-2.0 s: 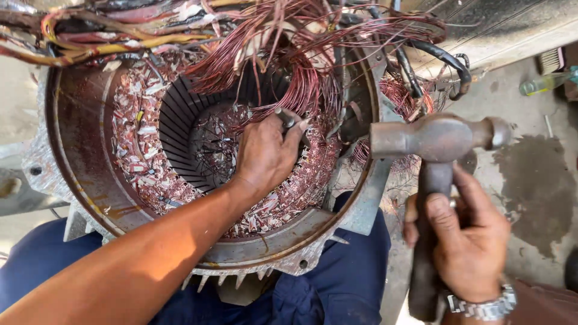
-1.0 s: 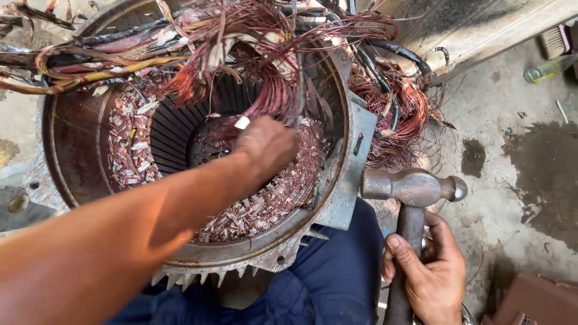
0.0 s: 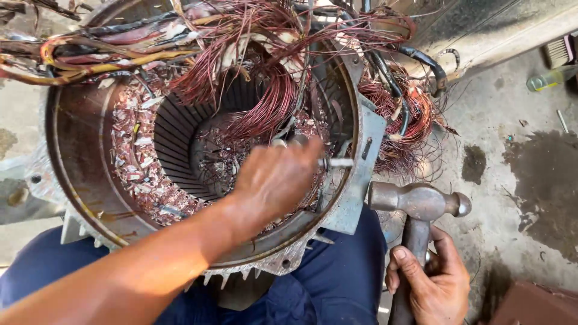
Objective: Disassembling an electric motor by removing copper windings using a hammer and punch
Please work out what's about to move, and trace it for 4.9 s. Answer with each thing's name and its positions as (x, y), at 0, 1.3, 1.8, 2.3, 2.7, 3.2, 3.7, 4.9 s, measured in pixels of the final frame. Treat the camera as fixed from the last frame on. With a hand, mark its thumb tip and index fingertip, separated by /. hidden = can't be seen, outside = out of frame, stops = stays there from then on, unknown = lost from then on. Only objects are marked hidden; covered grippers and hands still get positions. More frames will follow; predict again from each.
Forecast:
ball-peen hammer: (416, 229) (427, 231) (430, 235) (420, 230) (426, 224) (443, 210) (371, 106) (248, 102)
steel punch: (327, 162) (252, 134) (284, 114) (291, 131) (284, 118) (285, 120) (287, 118) hidden
bundle of copper windings with lead cables: (251, 59) (265, 51) (253, 54) stops
left hand: (295, 159)/(300, 158) (259, 137)/(253, 109) (302, 113)/(307, 109) (292, 133)/(306, 123) (294, 119)/(297, 122) (294, 121)/(299, 124) (298, 138)/(305, 121) (310, 144)/(314, 146)
right hand: (400, 255)/(416, 231) (409, 259)/(425, 234) (410, 259)/(425, 234) (404, 257)/(417, 235) (410, 254)/(423, 228) (421, 243)/(441, 208) (371, 143)/(382, 79) (298, 111)/(247, 86)

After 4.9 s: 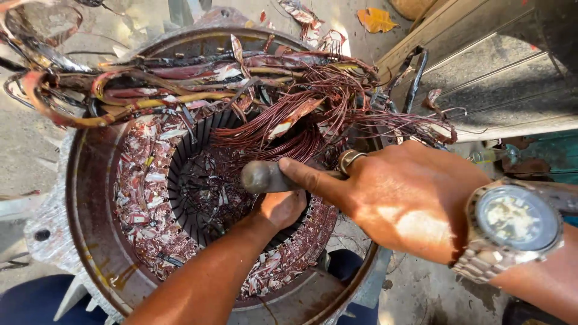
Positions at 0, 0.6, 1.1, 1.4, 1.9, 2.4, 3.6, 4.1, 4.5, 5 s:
ball-peen hammer: (294, 177) (282, 179) (298, 165) (289, 167) (274, 146) (258, 152) (278, 174) (263, 171) (260, 168) (332, 166)
left hand: (307, 188)/(308, 189) (308, 195)/(309, 195) (305, 185)/(307, 168) (300, 180)/(302, 165) (287, 184)/(291, 175) (293, 165)/(297, 158) (270, 142)/(271, 122) (306, 181)/(307, 172) (308, 179)/(311, 173) (309, 171)/(307, 168)
right hand: (352, 202)/(290, 156) (356, 210)/(281, 160) (346, 212)/(297, 156) (372, 197)/(289, 148) (368, 178)/(270, 121) (352, 186)/(268, 130) (347, 198)/(241, 142) (353, 200)/(267, 143) (356, 205)/(263, 144) (385, 202)/(341, 142)

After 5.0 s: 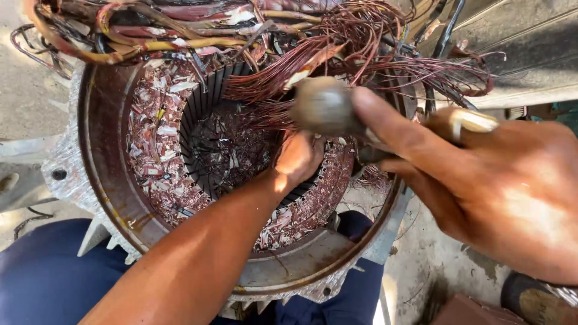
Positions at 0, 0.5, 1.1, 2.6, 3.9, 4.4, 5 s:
ball-peen hammer: (354, 117) (482, 230) (415, 249) (334, 211) (336, 214) (360, 221) (381, 223)
steel punch: hidden (315, 122) (337, 185) outside outside (290, 145) (349, 104)
bundle of copper windings with lead cables: (312, 61) (312, 61) (312, 61) (312, 61) (312, 61) (316, 48) (311, 40)
left hand: (321, 137)/(319, 134) (330, 138)/(328, 133) (339, 200)/(331, 209) outside outside (272, 121)/(282, 69) (341, 130)/(336, 124)
right hand: (410, 158)/(367, 87) (466, 249)/(483, 215) (409, 259)/(408, 256) (332, 248)/(343, 223) (330, 250)/(344, 227) (343, 247)/(357, 210) (359, 242)/(369, 211)

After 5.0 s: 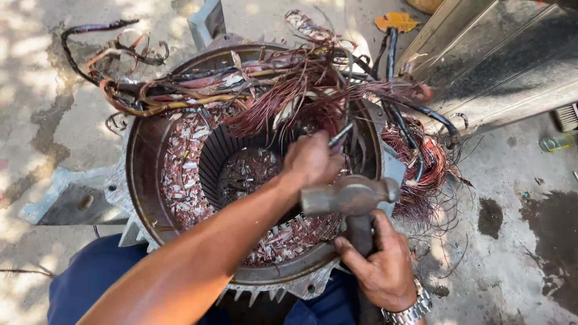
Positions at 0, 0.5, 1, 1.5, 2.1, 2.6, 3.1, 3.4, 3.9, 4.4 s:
ball-peen hammer: (358, 226) (360, 222) (358, 225) (358, 220) (268, 198) (146, 179) (85, 121) (102, 132) (92, 138) (103, 135)
steel punch: (336, 138) (292, 139) (321, 111) (316, 125) (229, 148) (100, 102) (89, 133) (102, 140) (74, 132) (89, 138)
bundle of copper windings with lead cables: (298, 97) (285, 99) (291, 91) (292, 92) (284, 94) (284, 94) (305, 109) (303, 106) stops
left hand: (332, 159)/(329, 155) (304, 145)/(289, 154) (319, 133)/(312, 139) (326, 139)/(308, 140) (274, 160)/(272, 154) (172, 130)/(165, 139) (104, 145)/(91, 142) (115, 153)/(87, 158) (109, 157)/(95, 162) (125, 158)/(111, 154)
right hand: (340, 243)/(347, 217) (341, 239)/(350, 221) (337, 240)/(349, 217) (339, 234)/(350, 215) (268, 162)/(256, 167) (326, 158)/(320, 141) (323, 122)/(345, 141) (330, 121)/(341, 136) (332, 124)/(337, 138) (332, 133)/(334, 143)

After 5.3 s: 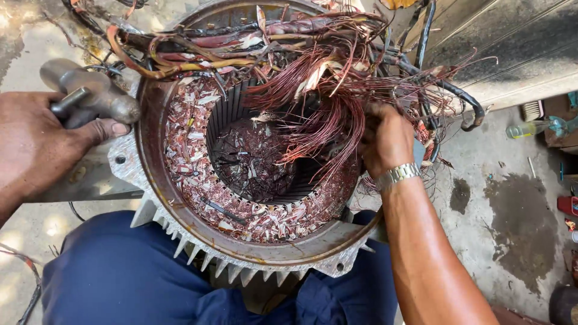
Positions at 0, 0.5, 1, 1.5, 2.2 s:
ball-peen hammer: (87, 99) (86, 97) (87, 88) (83, 89) (95, 90)
steel punch: (70, 101) (72, 98) (73, 89) (70, 89) (77, 93)
bundle of copper windings with lead cables: (321, 79) (321, 79) (318, 68) (323, 68) (348, 78)
left hand: (113, 126)/(89, 136) (117, 123)/(84, 136) (120, 118)/(55, 150) (117, 120)/(69, 127) (125, 119)/(66, 145)
right hand: (377, 107)/(366, 106) (352, 98)/(344, 91) (348, 92)/(343, 87) (344, 94)/(338, 86) (385, 109)/(382, 118)

